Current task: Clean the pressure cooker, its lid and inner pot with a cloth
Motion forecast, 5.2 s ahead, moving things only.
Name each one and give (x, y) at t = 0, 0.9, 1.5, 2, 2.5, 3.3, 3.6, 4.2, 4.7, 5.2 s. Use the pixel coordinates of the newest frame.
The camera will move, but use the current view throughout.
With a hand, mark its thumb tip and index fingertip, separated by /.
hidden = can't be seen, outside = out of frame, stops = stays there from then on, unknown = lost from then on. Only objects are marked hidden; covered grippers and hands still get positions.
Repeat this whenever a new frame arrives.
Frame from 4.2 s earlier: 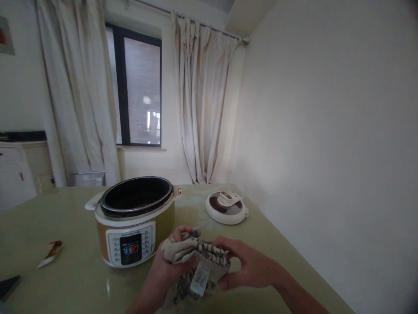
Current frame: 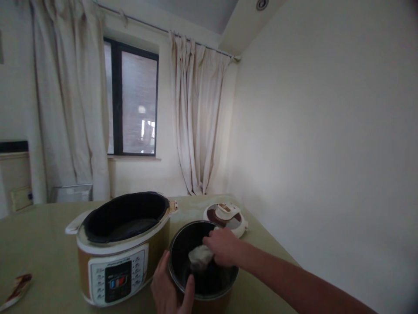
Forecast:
beige cleaning cloth: (201, 256) (197, 249) (195, 244) (192, 269) (188, 288) (208, 288) (234, 280) (237, 279) (224, 301) (231, 283)
gold inner pot with black lining: (204, 265) (205, 268) (203, 264) (200, 261) (206, 259) (214, 255) (212, 261) (212, 263) (210, 267) (203, 271)
left hand: (184, 275)/(168, 254) (196, 302)/(178, 261) (195, 297)/(180, 278) (193, 289)/(173, 251) unknown

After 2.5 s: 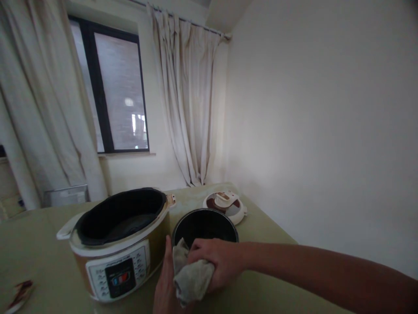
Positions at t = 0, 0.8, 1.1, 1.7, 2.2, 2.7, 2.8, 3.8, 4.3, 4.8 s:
beige cleaning cloth: (191, 277) (211, 274) (235, 264) (239, 262) (227, 283) (233, 266) (229, 238) (223, 248) (193, 229) (216, 261)
gold inner pot with black lining: (207, 247) (216, 243) (213, 249) (214, 250) (211, 254) (205, 258) (207, 258) (208, 258) (208, 256) (203, 252)
right hand: (210, 297)/(191, 273) (224, 292)/(209, 267) (248, 283)/(232, 266) (249, 286)/(235, 263) (234, 306)/(220, 275) (239, 282)/(228, 266) (239, 250)/(227, 241) (234, 251)/(226, 247) (195, 250)/(192, 253) (197, 267)/(203, 270)

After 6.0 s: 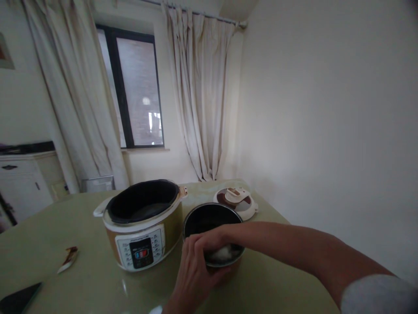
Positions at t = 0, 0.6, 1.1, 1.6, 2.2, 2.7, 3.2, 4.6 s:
beige cleaning cloth: (208, 235) (197, 222) (216, 247) (217, 243) (209, 254) (231, 226) (221, 248) (230, 238)
left hand: (223, 261)/(208, 243) (228, 264)/(211, 261) (229, 256)/(214, 244) (225, 256)/(194, 226) (215, 251)/(198, 228) (227, 260)/(206, 261) (227, 256)/(210, 258) (212, 237)/(208, 255)

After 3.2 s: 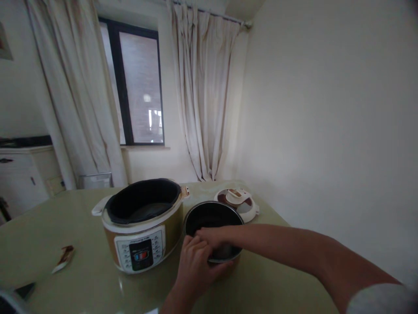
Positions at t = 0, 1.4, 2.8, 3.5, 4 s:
beige cleaning cloth: (222, 250) (234, 242) (230, 261) (249, 225) (244, 269)
gold inner pot with black lining: (213, 236) (216, 241) (209, 237) (213, 250) (218, 228)
left hand: (229, 259)/(212, 261) (215, 240)/(211, 259) (188, 242)/(192, 255) (182, 239)/(187, 241) (201, 228)/(204, 222)
right hand: (201, 253)/(202, 252) (233, 269)/(225, 235) (221, 283)/(224, 247) (235, 207)/(225, 204) (237, 260)/(226, 234)

